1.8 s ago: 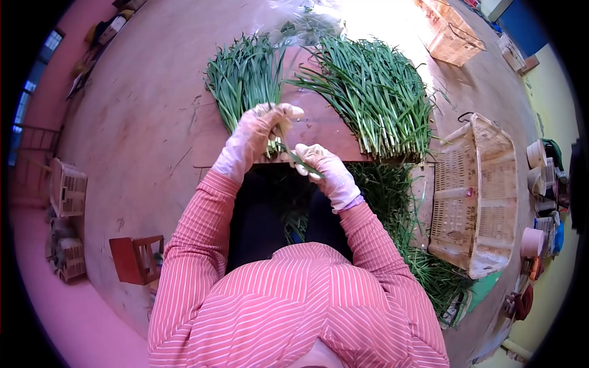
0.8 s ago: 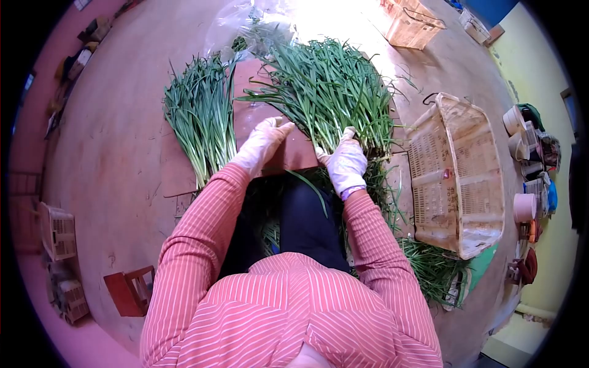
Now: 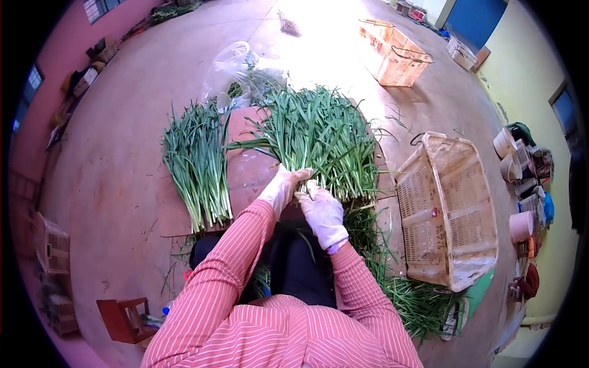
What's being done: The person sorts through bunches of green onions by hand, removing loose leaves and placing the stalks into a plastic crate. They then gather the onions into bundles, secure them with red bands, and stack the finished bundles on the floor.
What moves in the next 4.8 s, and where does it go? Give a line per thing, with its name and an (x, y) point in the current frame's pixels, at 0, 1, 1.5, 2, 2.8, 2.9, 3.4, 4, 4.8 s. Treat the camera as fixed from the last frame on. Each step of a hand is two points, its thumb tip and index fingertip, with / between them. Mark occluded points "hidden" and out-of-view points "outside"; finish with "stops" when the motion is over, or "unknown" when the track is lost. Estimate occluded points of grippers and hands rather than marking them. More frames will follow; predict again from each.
bunch of green onions: (296, 143) (269, 155) (244, 159) (212, 163) (267, 110) (262, 103) (280, 120) (280, 123) (275, 174)
left hand: (309, 169)/(309, 169) (273, 189)/(275, 195) (255, 182)/(262, 184) (216, 201)/(231, 199) (265, 182)/(264, 154) (266, 174)/(263, 144) (273, 173)/(266, 124) (285, 172)/(282, 142) (280, 133)/(283, 113)
right hand: (303, 196)/(318, 183) (257, 206)/(261, 203) (250, 224)/(260, 200) (296, 170)/(310, 154) (247, 139)/(250, 130) (243, 134)/(248, 122) (251, 170)/(255, 150) (247, 164)/(253, 131) (275, 227)/(305, 128)

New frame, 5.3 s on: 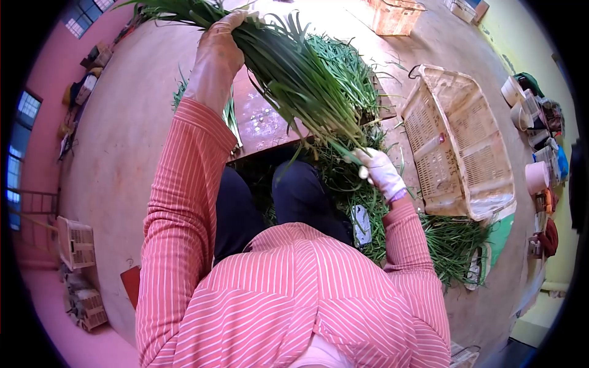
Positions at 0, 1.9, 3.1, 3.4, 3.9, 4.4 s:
bunch of green onions: (281, 64) hidden (273, 90) (249, 88) (280, 65) (259, 105)
handful of loose onion leaves: hidden hidden (376, 130) (404, 184) hidden hidden
right hand: (360, 152)/(352, 162) (338, 156)/(331, 153) (400, 118)/(389, 105) (412, 166)/(408, 164) (268, 105)/(281, 79) (255, 94)/(249, 74)

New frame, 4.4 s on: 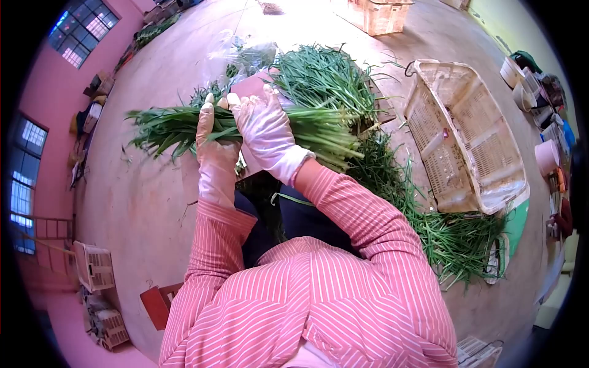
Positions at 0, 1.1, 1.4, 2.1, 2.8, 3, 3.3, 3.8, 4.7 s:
bunch of green onions: (253, 127) (213, 131) (226, 114) (232, 115) (235, 108) (239, 121) (233, 129) (232, 121) (245, 145)
left hand: (200, 109)/(210, 98) (158, 141)/(162, 129) (176, 123)/(178, 116) (179, 119)/(183, 111) (180, 104)/(187, 94) (185, 111)/(192, 103) (178, 118)/(184, 104) (188, 89)/(203, 78) (205, 153)/(221, 158)
right hand: (247, 117)/(238, 99) (366, 151)/(366, 148) (366, 164)/(364, 161) (308, 146)/(301, 146) (235, 151)/(231, 149) (290, 157)/(286, 154) (374, 175)/(370, 180) (372, 161)/(383, 148) (250, 141)/(232, 130)

